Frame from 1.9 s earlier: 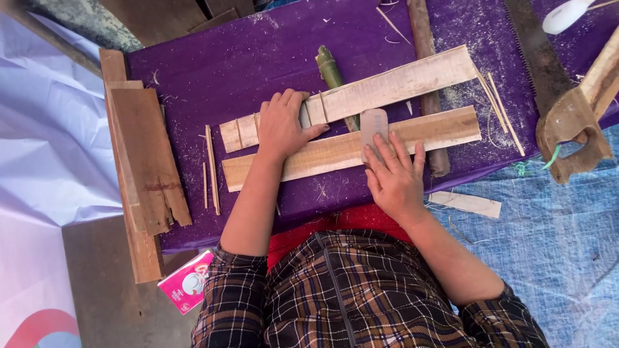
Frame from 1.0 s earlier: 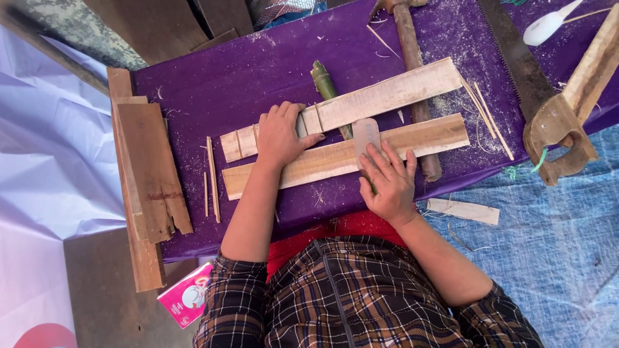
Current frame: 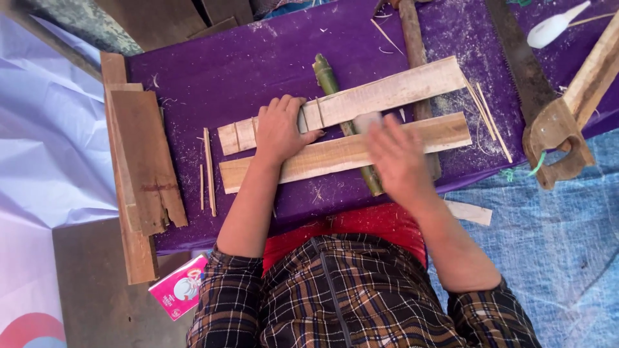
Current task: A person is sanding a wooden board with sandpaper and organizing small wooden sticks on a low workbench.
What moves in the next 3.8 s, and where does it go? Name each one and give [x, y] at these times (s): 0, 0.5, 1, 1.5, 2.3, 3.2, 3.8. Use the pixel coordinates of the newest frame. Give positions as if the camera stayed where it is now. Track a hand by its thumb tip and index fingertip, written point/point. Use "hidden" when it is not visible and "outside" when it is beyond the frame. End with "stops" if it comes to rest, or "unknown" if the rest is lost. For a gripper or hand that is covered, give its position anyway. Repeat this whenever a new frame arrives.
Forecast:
piece of sandpaper: [369, 126] [452, 66] [342, 98] [388, 76] [372, 70] [431, 45] [344, 102]
left hand: [318, 136]/[303, 103] [325, 132]/[305, 101] [319, 133]/[304, 101] [320, 132]/[304, 101] [319, 126]/[298, 94] [312, 123]/[302, 90] [321, 125]/[299, 91]
right hand: [371, 152]/[361, 134] [420, 101]/[434, 68] [345, 138]/[329, 116] [389, 111]/[381, 88] [383, 105]/[363, 66] [406, 80]/[403, 58] [349, 135]/[333, 114]

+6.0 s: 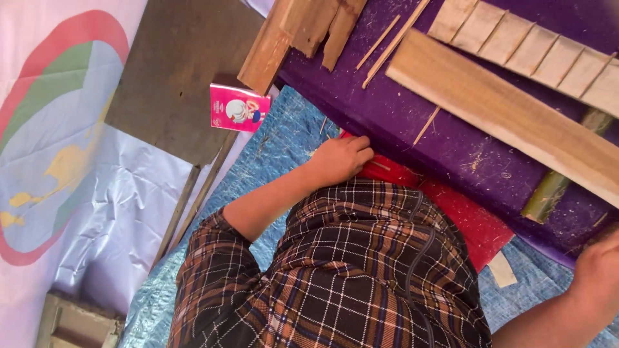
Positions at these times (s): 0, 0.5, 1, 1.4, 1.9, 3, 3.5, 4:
piece of sandpaper: hidden hidden outside [579, 139] outside outside outside [574, 148]
long tan two-tone board: [542, 131] [542, 131] [556, 140] [542, 138] [582, 180] [584, 182] [583, 179] [552, 175]
short dark stick: [379, 165] [375, 112] [370, 38] stops
left hand: [364, 158]/[364, 158] [365, 63]/[363, 57] [446, 125]/[468, 72] [437, 122]/[467, 64] [473, 158]/[508, 107] [468, 167]/[496, 106] [467, 162]/[495, 115] [485, 114]/[471, 104]

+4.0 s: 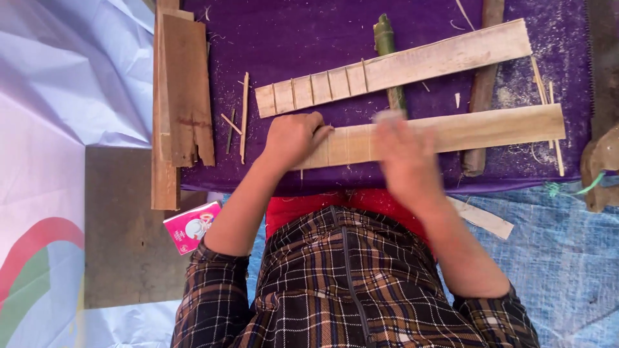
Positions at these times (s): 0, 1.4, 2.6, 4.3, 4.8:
piece of sandpaper: [389, 119] [376, 129] [391, 133] hidden hidden
long tan two-tone board: [416, 137] [427, 127] [430, 127] [398, 135] [398, 135]
wide brown board with broken end: [189, 91] [189, 91] [189, 91] [176, 91] [181, 69]
medium pale plank: [163, 73] [163, 73] [163, 73] [157, 95] [172, 63]
left hand: [329, 131]/[318, 130] [348, 160]/[345, 121] [353, 159]/[345, 120] [166, 133]/[143, 129] [207, 122]/[178, 105]
right hand: [382, 149]/[374, 127] [369, 161]/[359, 140] [391, 165]/[382, 142] unknown

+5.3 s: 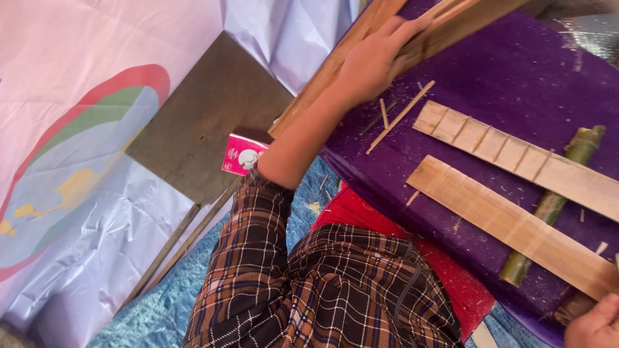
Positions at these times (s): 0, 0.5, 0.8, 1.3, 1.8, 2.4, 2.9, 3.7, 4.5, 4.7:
piece of sandpaper: hidden outside outside outside outside outside [612, 265] [616, 265] stops
long reddish-brown plank: [346, 48] [346, 48] [346, 48] [346, 48] [346, 48] [346, 48] [346, 48] [427, 25] [547, 89] [539, 84]
wide brown board with broken end: [466, 24] [521, 77] [491, 86] [488, 113] stops
medium pale plank: [440, 12] [529, 40] [514, 45] [514, 29] [507, 50] [573, 63] stops
short pale cracked board: hidden [528, 59] [506, 71] [510, 73] [510, 73] [509, 95] [511, 80] [491, 93] stops
left hand: [408, 50]/[429, 18] [464, 74]/[465, 45] [453, 87]/[475, 28] [442, 42]/outside [499, 81]/[514, 39] [505, 120]/[525, 63] [488, 82]/[492, 48] [426, 26]/[437, 33] [554, 72]/[551, 72] [546, 48]/[551, 40]
right hand: [614, 296]/[616, 298] outside [608, 295]/outside [613, 294]/outside [605, 291]/[614, 277] [604, 291]/[610, 277] [602, 292]/[609, 273] [601, 288]/[612, 276] stops

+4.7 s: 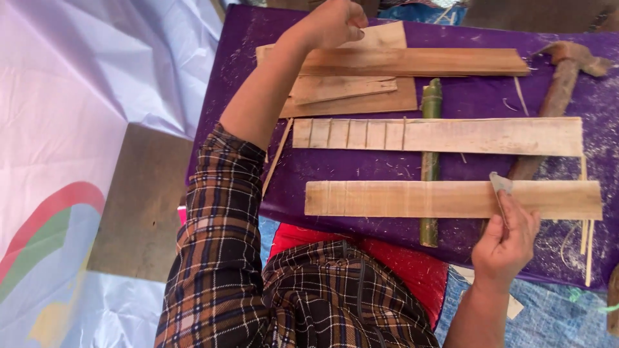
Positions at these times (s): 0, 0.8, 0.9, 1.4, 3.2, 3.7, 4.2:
piece of sandpaper: [501, 186] [484, 185] [484, 185] [490, 184] [497, 186] [494, 184] [492, 186]
short dark stick: [255, 156] [255, 156] [256, 154] [264, 147] [257, 154] stops
left hand: [362, 33]/[365, 25] [260, 173]/[245, 171] [264, 169]/[248, 167] [254, 156]/[254, 155] unknown
right hand: [498, 215]/[501, 199] [485, 210]/[488, 192] [485, 210]/[487, 192] [490, 210]/[493, 192] [490, 212]/[495, 195] [488, 209]/[494, 194] [485, 212]/[490, 196]

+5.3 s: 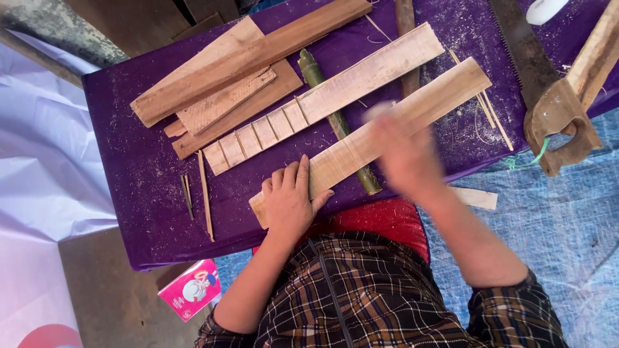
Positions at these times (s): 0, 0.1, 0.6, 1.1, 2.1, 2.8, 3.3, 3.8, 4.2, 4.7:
piece of sandpaper: [380, 114] [335, 156] [381, 135] [498, 84] [343, 154] [421, 108] [331, 136] [391, 107] [461, 87] [406, 125]
left hand: [331, 192]/[304, 156] [329, 193]/[303, 156] [327, 190]/[303, 157] [305, 187]/[295, 193] [325, 193]/[305, 150] [326, 191]/[302, 151] [323, 183]/[297, 157] [322, 187]/[298, 152] [316, 192]/[298, 153] [315, 189]/[299, 153]
right hand: [378, 146]/[370, 124] [345, 188]/[329, 173] [382, 167]/[366, 150] [473, 124]/[482, 97] [348, 186]/[334, 170] [416, 136]/[413, 113] [339, 169]/[321, 152] [381, 134]/[376, 110] [452, 115]/[451, 96] [404, 152]/[394, 129]

